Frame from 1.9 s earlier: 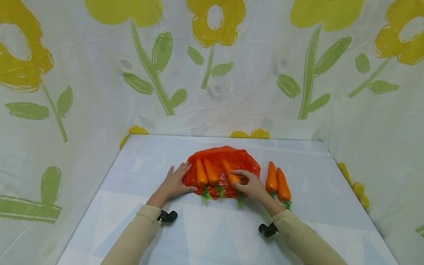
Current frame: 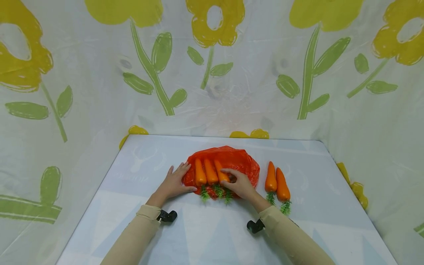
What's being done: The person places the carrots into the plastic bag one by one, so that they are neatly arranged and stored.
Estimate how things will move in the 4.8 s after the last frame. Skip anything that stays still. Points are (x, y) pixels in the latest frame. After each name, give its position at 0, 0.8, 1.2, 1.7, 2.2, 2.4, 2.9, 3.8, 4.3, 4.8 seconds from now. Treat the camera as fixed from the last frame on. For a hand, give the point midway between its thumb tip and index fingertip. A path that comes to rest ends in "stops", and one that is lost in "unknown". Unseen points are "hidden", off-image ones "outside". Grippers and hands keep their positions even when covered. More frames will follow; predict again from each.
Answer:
right hand: (219, 177) (223, 176) (226, 175) (232, 174) (237, 175) (239, 175) (245, 175) (252, 176) (260, 175) (266, 176)

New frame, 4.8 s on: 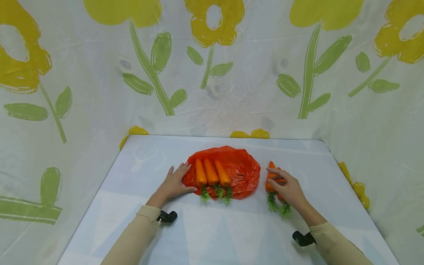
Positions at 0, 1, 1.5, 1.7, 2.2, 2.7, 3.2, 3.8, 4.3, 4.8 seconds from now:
orange toy carrot with green leaves: (282, 183) (282, 183) (282, 183) (282, 183) (282, 186) (282, 187) (290, 184) (295, 184) stops
right hand: (267, 176) (279, 178) (285, 182) (284, 185) (281, 188) (281, 190) (290, 189) stops

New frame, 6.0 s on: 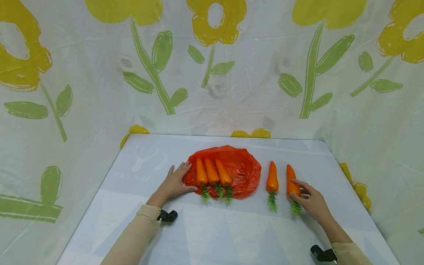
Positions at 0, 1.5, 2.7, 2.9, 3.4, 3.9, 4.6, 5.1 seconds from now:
orange toy carrot with green leaves: (292, 183) (274, 178) (264, 174) (263, 174) (259, 174) (252, 174) (243, 174) (240, 173)
right hand: (290, 188) (272, 183) (263, 182) (262, 182) (258, 182) (251, 183) (242, 181) (237, 181)

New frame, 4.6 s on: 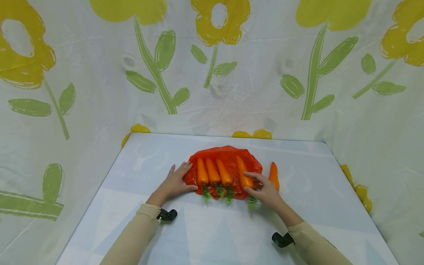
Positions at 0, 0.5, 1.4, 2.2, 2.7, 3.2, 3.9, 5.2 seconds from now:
orange toy carrot with green leaves: (244, 174) (241, 174) (236, 174) stops
right hand: (243, 182) (239, 181) (233, 178) (233, 178) (235, 178) (238, 178) (244, 177) (255, 176)

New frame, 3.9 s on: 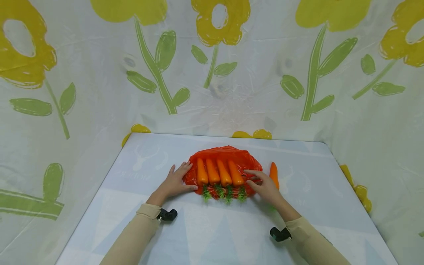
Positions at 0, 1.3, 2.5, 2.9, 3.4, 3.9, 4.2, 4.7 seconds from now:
right hand: (244, 177) (255, 176) (269, 175) (272, 176) (274, 178) (273, 180) (272, 180) (269, 182)

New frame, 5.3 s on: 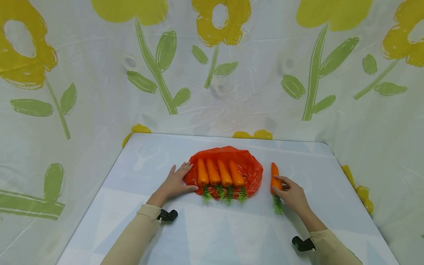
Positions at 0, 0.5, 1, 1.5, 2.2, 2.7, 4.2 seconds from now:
orange toy carrot with green leaves: (276, 180) (283, 181) (284, 181) (284, 181) (283, 182) (281, 182) (274, 180)

